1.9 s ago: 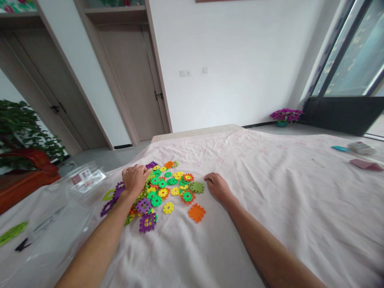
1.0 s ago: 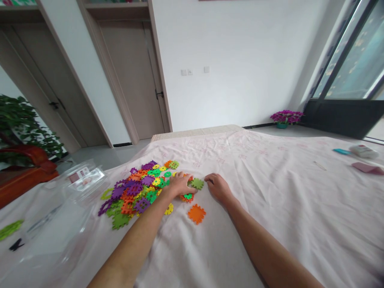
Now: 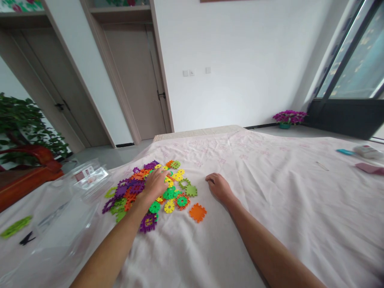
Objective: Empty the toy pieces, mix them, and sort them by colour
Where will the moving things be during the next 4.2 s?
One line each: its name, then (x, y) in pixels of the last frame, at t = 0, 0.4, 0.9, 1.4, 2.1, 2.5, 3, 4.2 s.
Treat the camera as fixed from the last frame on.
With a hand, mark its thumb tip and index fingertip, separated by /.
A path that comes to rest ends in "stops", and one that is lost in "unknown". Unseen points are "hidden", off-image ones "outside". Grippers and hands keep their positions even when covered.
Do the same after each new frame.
left hand: (164, 183)/(170, 175) (168, 188)/(171, 185) (168, 178)/(163, 177) (159, 162)/(153, 161) (164, 171)/(159, 164) (161, 174)/(162, 168) (158, 168)/(157, 167) (173, 174)/(167, 165)

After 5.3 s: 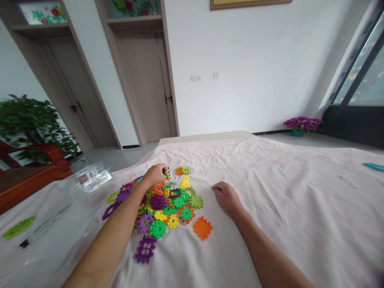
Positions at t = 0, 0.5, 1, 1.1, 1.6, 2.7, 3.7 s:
pile of colourful plastic toy pieces: (156, 205) (155, 207) (155, 207) (155, 207) (163, 207) (171, 207) hidden
left hand: (165, 177)/(167, 175) (145, 181)/(147, 180) (148, 183)/(139, 181) (149, 183)/(141, 183) (160, 181)/(157, 185) (163, 184)/(159, 182) unknown

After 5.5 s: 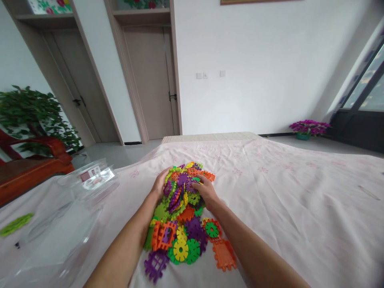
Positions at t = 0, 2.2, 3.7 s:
pile of colourful plastic toy pieces: (182, 208) (186, 207) (195, 191)
right hand: (192, 184)/(192, 176) (189, 181)/(187, 169) (222, 179)/(214, 177)

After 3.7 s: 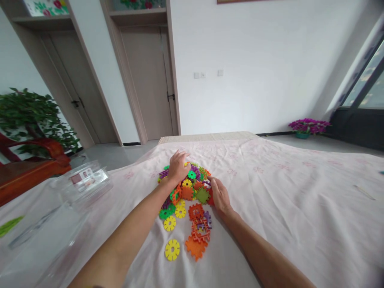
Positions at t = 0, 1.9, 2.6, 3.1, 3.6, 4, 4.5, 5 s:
pile of colourful plastic toy pieces: (187, 192) (178, 207) (180, 207) (179, 209) (180, 212) (179, 214) (177, 215) (174, 220)
left hand: (188, 164)/(190, 155) (154, 178)/(165, 174) (162, 179)/(164, 175) (157, 174)/(159, 170) (162, 176)/(167, 175) (157, 172)/(161, 170) (169, 167)/(170, 166) (159, 175)/(168, 176)
right hand: (214, 179)/(206, 178) (203, 185)/(197, 181) (199, 171)/(197, 171) (173, 160)/(174, 159) (170, 164)/(172, 171) (178, 169)/(177, 175) (200, 183)/(196, 180) (202, 188)/(197, 180)

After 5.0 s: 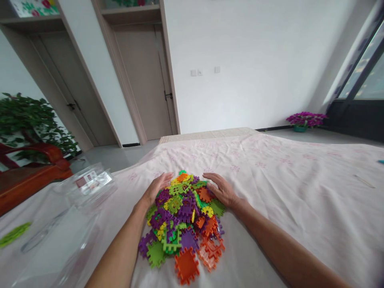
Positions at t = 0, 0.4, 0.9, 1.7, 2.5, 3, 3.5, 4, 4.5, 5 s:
pile of colourful plastic toy pieces: (182, 218) (182, 219) (185, 218) (185, 205) (181, 195) stops
purple square toy piece: hidden hidden hidden hidden (209, 173) (230, 168) (230, 167) (231, 167) (231, 167) hidden
purple square toy piece: hidden hidden hidden hidden (212, 180) (219, 184) (219, 184) (220, 182) (232, 167) (232, 166)
left hand: (164, 174)/(172, 175) (157, 179)/(162, 179) (179, 217)/(171, 185) (198, 219)/(186, 189) (207, 211)/(210, 207) (155, 177)/(157, 175) (155, 181)/(156, 180) stops
right hand: (208, 185)/(202, 177) (195, 213)/(188, 203) (201, 184)/(203, 185) (200, 182)/(197, 180) (213, 171)/(211, 168) (229, 170)/(227, 166) (231, 171)/(226, 165) (222, 186)/(220, 178) (237, 171)/(234, 164) (229, 173)/(226, 170)

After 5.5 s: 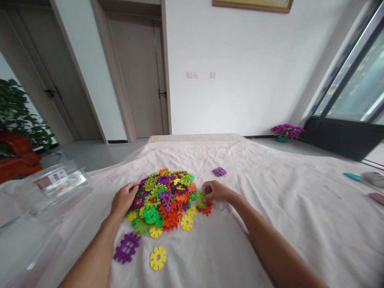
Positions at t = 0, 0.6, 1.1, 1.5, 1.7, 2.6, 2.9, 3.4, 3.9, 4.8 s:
light green square toy piece: (200, 198) (235, 174) (240, 172) stops
orange square toy piece: (205, 208) (205, 208) (205, 208) (205, 208) (204, 205) (257, 175) (259, 176) (263, 176) stops
orange square toy piece: (192, 187) (192, 187) (192, 187) (192, 187) (192, 187) (192, 187) (192, 187) (192, 187) (206, 184) (262, 174)
right hand: (205, 201)/(204, 196) (240, 180)/(236, 175) (237, 179)/(236, 175) (211, 201)/(209, 194) (209, 213)/(204, 199) (255, 181)/(254, 179) (250, 177)/(250, 172) (193, 189)/(192, 185) (208, 179)/(207, 175) (259, 183)/(257, 177)

